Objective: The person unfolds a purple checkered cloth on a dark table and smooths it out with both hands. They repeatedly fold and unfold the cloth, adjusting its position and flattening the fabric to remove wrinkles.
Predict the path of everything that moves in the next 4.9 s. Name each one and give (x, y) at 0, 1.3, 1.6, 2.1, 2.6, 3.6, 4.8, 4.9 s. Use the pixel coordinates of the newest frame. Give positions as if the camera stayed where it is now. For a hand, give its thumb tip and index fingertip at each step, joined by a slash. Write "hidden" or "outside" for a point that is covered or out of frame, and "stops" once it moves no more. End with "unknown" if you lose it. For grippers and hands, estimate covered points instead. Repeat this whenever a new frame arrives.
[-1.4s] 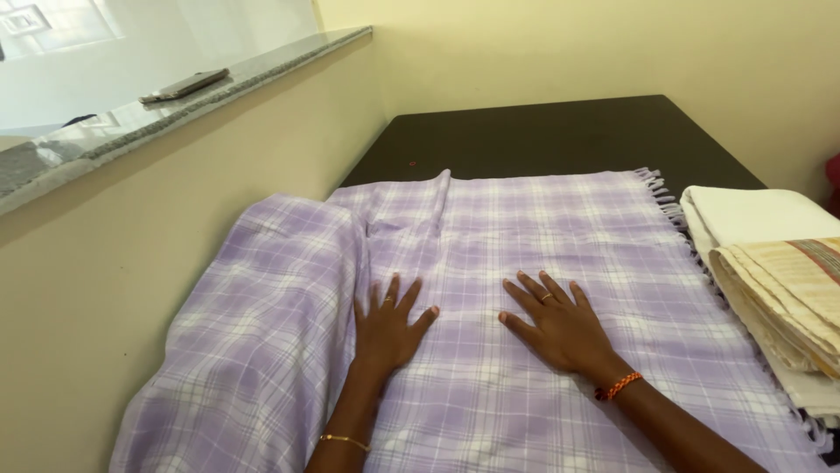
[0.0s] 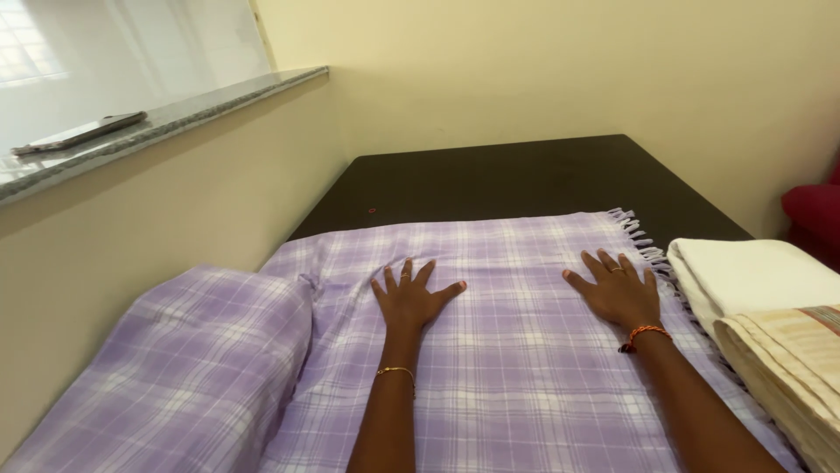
purple checkered cloth: (446, 348) (447, 351) (438, 342) (455, 327) stops
left hand: (466, 287)/(430, 263) (518, 294)/(505, 270) (524, 298)/(498, 267) (516, 256)/(498, 236) (468, 243)/(444, 225) (511, 257)/(496, 235) (437, 237)/(404, 220) (431, 235)/(396, 210)
right hand: (567, 275)/(589, 252) (510, 275)/(522, 252) (522, 263)/(539, 240) (535, 254)/(545, 232) (563, 240)/(584, 220) (509, 253)/(510, 238) (579, 239)/(597, 222) (579, 239)/(597, 221)

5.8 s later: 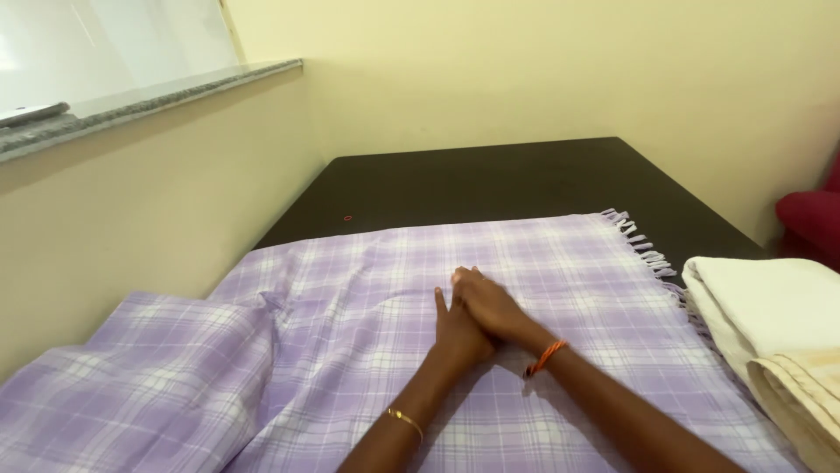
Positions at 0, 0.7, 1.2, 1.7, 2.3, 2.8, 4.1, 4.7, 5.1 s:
purple checkered cloth: (420, 348) (421, 357) (412, 360) (413, 371) (407, 372) (401, 370) (408, 363) (407, 379) (406, 397)
left hand: (501, 330)/(486, 276) (469, 286)/(439, 260) (419, 278)/(393, 256) (385, 281)/(360, 262) (492, 270)/(455, 227) (477, 336)/(458, 304) (401, 316)/(375, 289) (502, 373)/(502, 332) (501, 361)/(487, 320)
right hand: (458, 275)/(456, 263) (494, 279)/(510, 251) (547, 263)/(570, 238) (588, 264)/(617, 242) (490, 307)/(488, 272) (479, 343)/(484, 305) (589, 311)/(623, 277) (489, 410)/(490, 359) (492, 417)/(511, 354)

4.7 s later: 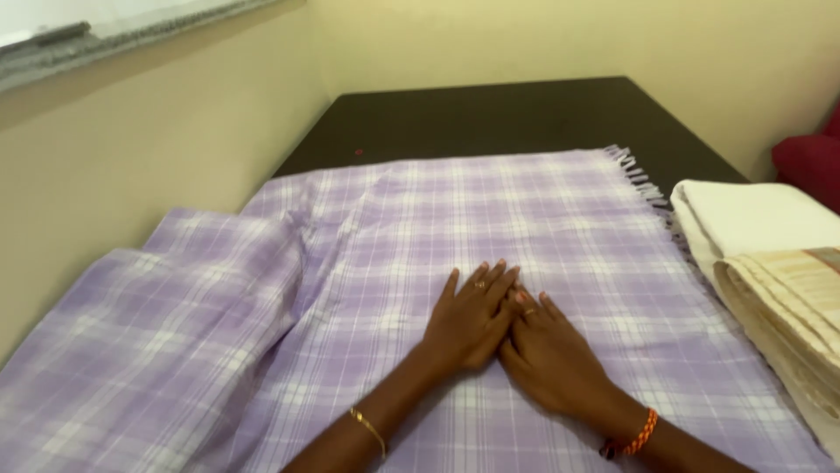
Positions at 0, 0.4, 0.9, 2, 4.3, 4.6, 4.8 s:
purple checkered cloth: (420, 315) (419, 331) (428, 332) (453, 313) (597, 312) (583, 296) (565, 290)
left hand: (514, 310)/(515, 273) (514, 298)/(500, 261) (511, 299)/(495, 260) (527, 282)/(516, 260) (545, 169)/(528, 155) (484, 189)/(473, 173) (471, 194)/(460, 175)
right hand: (499, 343)/(501, 298) (504, 348)/(523, 292) (604, 395)/(634, 326) unknown

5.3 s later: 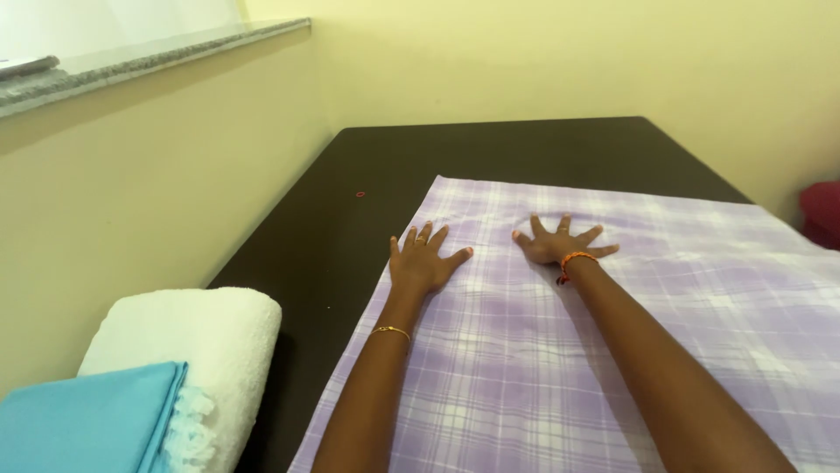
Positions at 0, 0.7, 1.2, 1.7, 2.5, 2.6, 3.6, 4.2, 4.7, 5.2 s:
purple checkered cloth: (571, 328) (570, 332) (600, 385) (603, 435) (588, 460) outside (598, 388) (590, 350) (589, 368) (594, 390)
left hand: (472, 252)/(443, 227) (375, 266)/(348, 241) (385, 308)/(382, 272) (474, 412)/(460, 359) (423, 427)/(422, 377) outside/(451, 448) outside/(526, 443) (514, 376)/(497, 334) (465, 396)/(456, 351) (381, 465)/(374, 399)
right hand: (513, 230)/(535, 211) (440, 246)/(450, 224) (449, 418)/(456, 335) outside/(514, 416) outside outside (513, 437)/(535, 371) (517, 370)/(534, 324) (477, 390)/(492, 339) (563, 414)/(563, 356)

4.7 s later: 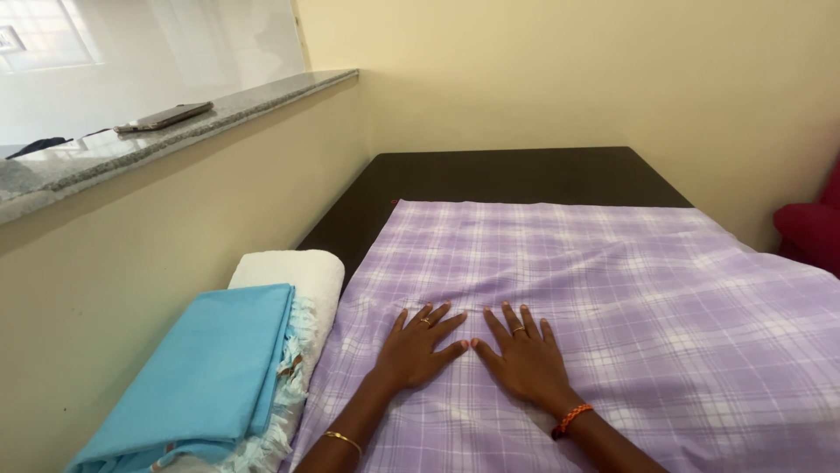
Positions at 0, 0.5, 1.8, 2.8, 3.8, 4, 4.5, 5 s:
purple checkered cloth: (564, 328) (564, 339) (578, 340) (567, 313) (537, 298) (539, 299) (549, 307) (523, 297)
left hand: (466, 343)/(461, 315) (401, 380)/(397, 341) (559, 307)/(546, 279) (518, 301)/(493, 269) (519, 320)/(497, 284) (519, 319)/(498, 282) (485, 294)/(458, 269) (457, 284)/(421, 261)
right hand: (476, 343)/(491, 310) (541, 359)/(547, 322) outside/(552, 434) (522, 257)/(532, 245) (516, 220)/(527, 223) (513, 228)/(523, 229) (483, 249)/(493, 241) (430, 248)/(428, 234)

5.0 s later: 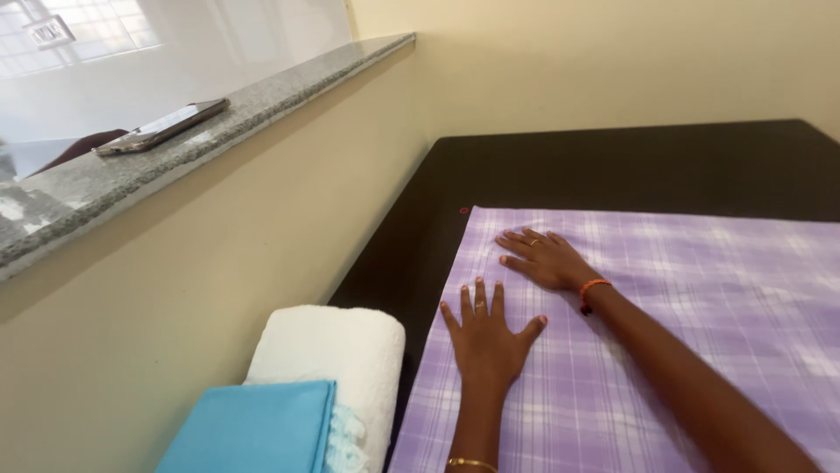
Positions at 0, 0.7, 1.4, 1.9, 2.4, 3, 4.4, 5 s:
purple checkered cloth: (637, 335) (636, 323) (686, 344) (671, 372) (704, 459) outside outside outside
left hand: (544, 319)/(493, 282) (543, 319)/(491, 281) (685, 436)/(648, 353) unknown
right hand: (502, 262)/(497, 240) (501, 230)/(521, 212) (607, 286)/(606, 261) (574, 281)/(576, 255) outside/(486, 432) (586, 390)/(603, 332) outside outside/(644, 400)

